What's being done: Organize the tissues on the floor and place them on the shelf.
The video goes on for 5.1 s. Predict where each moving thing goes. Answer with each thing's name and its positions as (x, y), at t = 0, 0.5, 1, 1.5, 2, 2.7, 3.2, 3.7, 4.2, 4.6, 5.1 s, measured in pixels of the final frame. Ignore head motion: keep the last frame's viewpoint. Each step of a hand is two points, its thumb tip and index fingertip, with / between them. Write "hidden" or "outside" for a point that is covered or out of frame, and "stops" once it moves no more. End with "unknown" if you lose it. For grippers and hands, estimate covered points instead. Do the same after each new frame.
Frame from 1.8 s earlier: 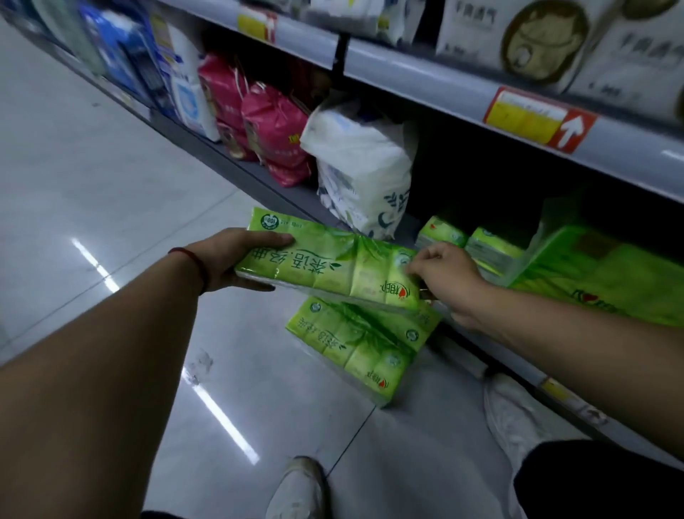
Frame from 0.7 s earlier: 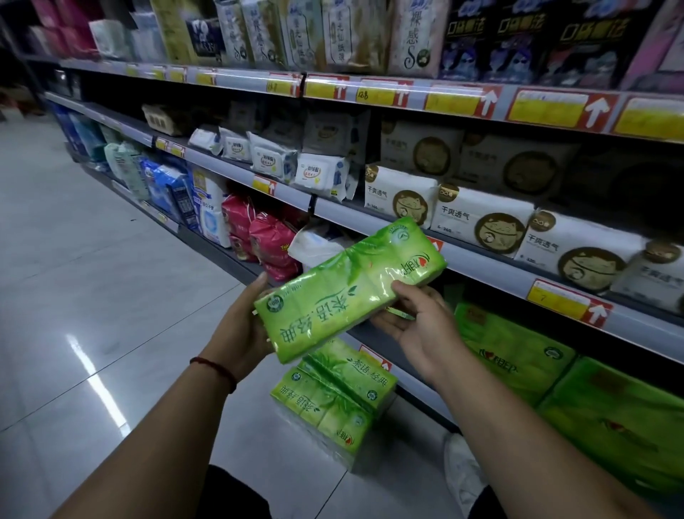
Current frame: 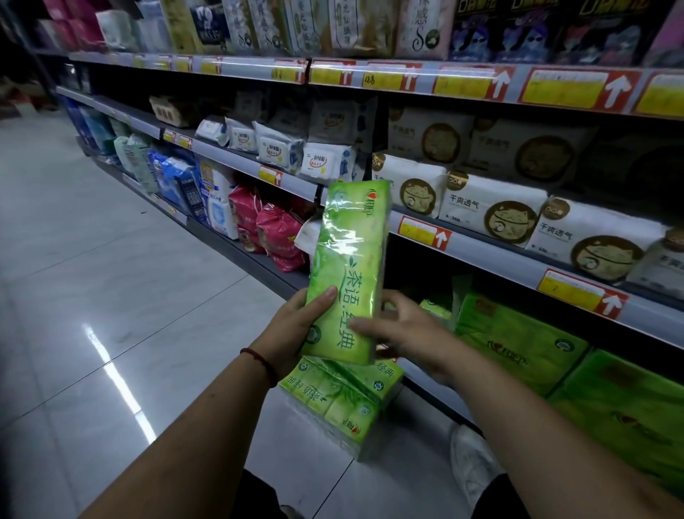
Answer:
long green tissue pack: (348, 270) (325, 282) (327, 268) (351, 279) (337, 267) (345, 289) (330, 293) (339, 286) (381, 311) (396, 299) (407, 290)
left hand: (336, 291)/(341, 295) (310, 271)/(314, 271) (273, 263)/(284, 259) (286, 286)/(297, 284) (275, 274)/(291, 270) (282, 277)/(300, 278) (288, 325)/(294, 323) (321, 311)/(322, 323) (366, 336)/(365, 338) (382, 315)/(366, 309) (389, 312)/(385, 302)
right hand: (351, 323)/(362, 298) (374, 316)/(384, 298) (383, 289)/(389, 276) (409, 270)/(413, 275) (453, 248)/(436, 261) (410, 268)/(408, 279) (358, 270)/(363, 275) (334, 318)/(345, 306) (381, 337)/(390, 328) (391, 317)/(402, 315) (399, 317)/(414, 319)

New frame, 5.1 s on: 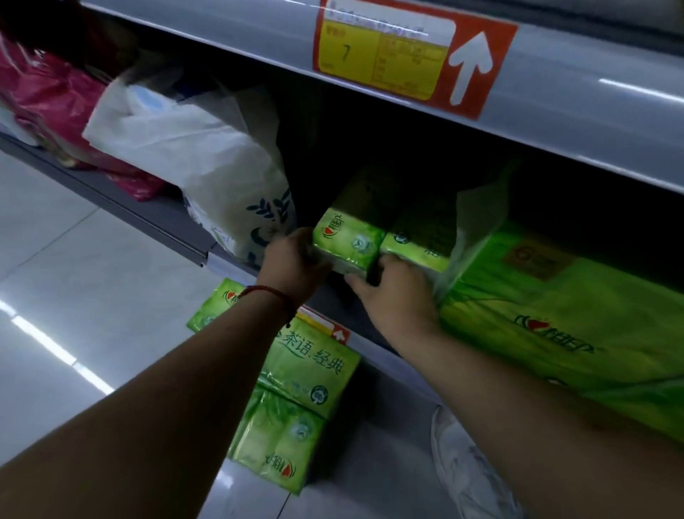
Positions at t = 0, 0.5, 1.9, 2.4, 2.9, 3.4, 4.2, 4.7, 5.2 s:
long green tissue pack: (296, 349) (296, 349) (296, 349) (296, 349) (281, 343) (265, 351) hidden hidden hidden
left hand: (328, 263)/(319, 243) (333, 248)/(324, 224) (351, 260)/(323, 248) (260, 307)/(241, 260) (243, 341)/(207, 302) (216, 315)/(202, 329) unknown
right hand: (347, 274)/(374, 271) (362, 248)/(401, 247) (376, 272)/(396, 248) (323, 317)/(340, 258) (332, 369)/(370, 361) (306, 386)/(329, 364) unknown

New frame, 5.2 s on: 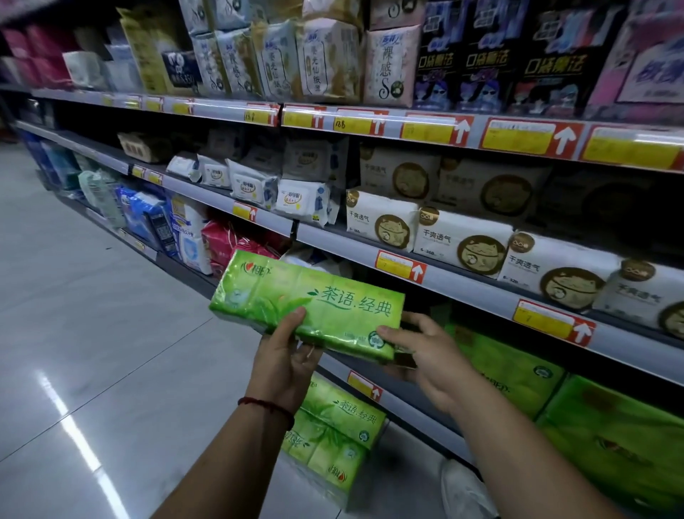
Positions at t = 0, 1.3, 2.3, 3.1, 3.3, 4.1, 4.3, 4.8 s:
long green tissue pack: (308, 305) (338, 329) (349, 341) (404, 339) (416, 340) (420, 325) stops
left hand: (305, 315)/(304, 307) (325, 327)/(337, 336) (316, 360)/(318, 365) (392, 348)/(386, 356) (408, 348)/(396, 350) (390, 359)/(403, 350) (404, 361)/(411, 345) (402, 358)/(412, 342)
right hand: (374, 327)/(387, 314) (347, 318)/(351, 333) (340, 365)/(349, 367) (409, 352)/(410, 352) (423, 348)/(423, 350) (418, 361)/(413, 358) (412, 363)/(412, 350) (414, 354)/(420, 344)

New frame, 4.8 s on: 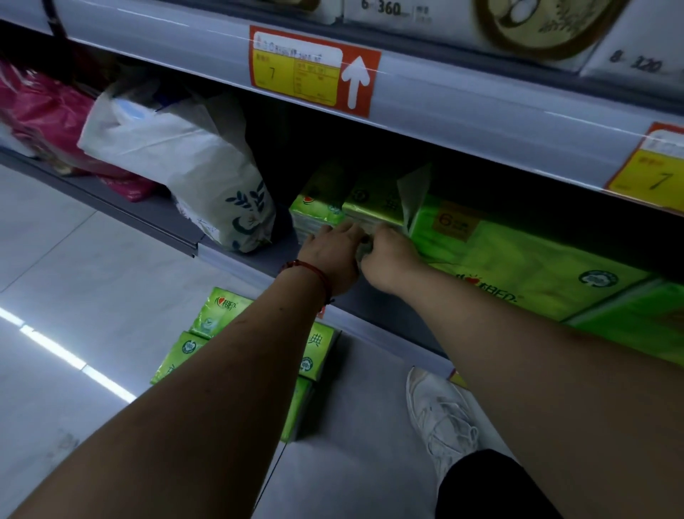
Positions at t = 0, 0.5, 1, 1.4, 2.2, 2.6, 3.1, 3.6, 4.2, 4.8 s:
long green tissue pack: (182, 358) (182, 358) (228, 387) (235, 388) (140, 336) outside outside (71, 367) outside outside
left hand: (350, 262)/(365, 235) (201, 335)/(206, 300) (190, 351)/(172, 338) (199, 363)/(173, 345) (40, 329)/(30, 328) unknown
right hand: (368, 254)/(378, 235) (294, 299)/(323, 262) (275, 388)/(289, 381) (283, 398)/(293, 389) (278, 306)/(274, 296) (326, 260)/(295, 235) unknown

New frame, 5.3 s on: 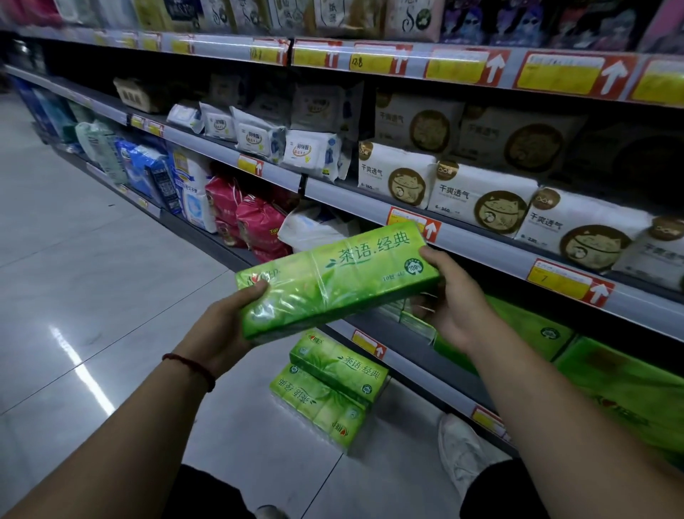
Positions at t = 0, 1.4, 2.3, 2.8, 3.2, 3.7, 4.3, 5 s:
long green tissue pack: (338, 281) (336, 274) (387, 278) (392, 271) (396, 266) (390, 272) stops
long green tissue pack: (339, 364) (339, 364) (339, 364) (339, 364) (339, 364) (339, 364) (338, 363) (333, 307)
left hand: (268, 286)/(286, 283) (308, 302)/(313, 312) (377, 282)/(376, 284) (368, 291)/(362, 288) (383, 299)/(389, 287) (370, 305)/(380, 295) (312, 348)/(295, 340) (301, 296)/(292, 298)
right hand: (417, 252)/(407, 263) (334, 290)/(343, 293) (388, 285)/(397, 296) (393, 300)/(400, 307) (390, 295)/(394, 285) (390, 305)/(394, 291) (363, 371)/(382, 374) (366, 313)/(380, 317)

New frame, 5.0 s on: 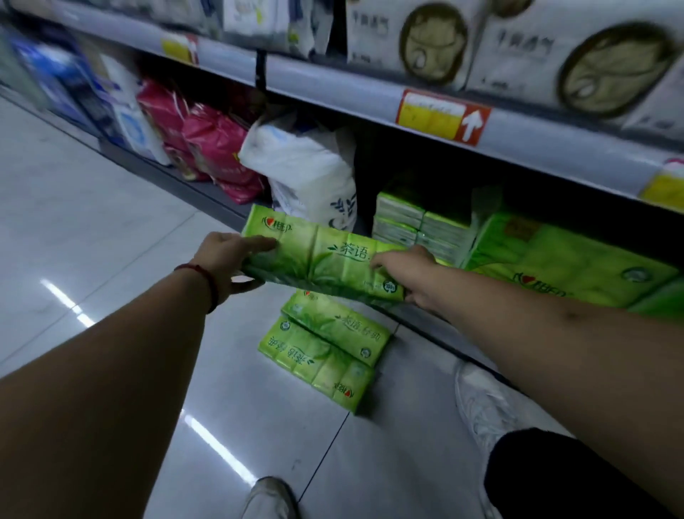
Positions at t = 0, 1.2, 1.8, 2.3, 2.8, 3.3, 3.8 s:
long green tissue pack: (324, 257) (271, 197) (290, 221) (315, 212) (380, 229) (450, 220) (442, 219)
left hand: (277, 245)/(266, 249) (280, 201)/(279, 201) (266, 246)/(287, 263) (284, 271)/(296, 269) (359, 254)/(361, 259) (436, 244)/(420, 233) (419, 234)/(410, 222)
right hand: (369, 261)/(387, 265) (338, 232)/(370, 198) (305, 219)/(315, 227) (295, 285)/(309, 270) (358, 270)/(373, 265) (453, 235)/(454, 244) (436, 241)/(453, 271)

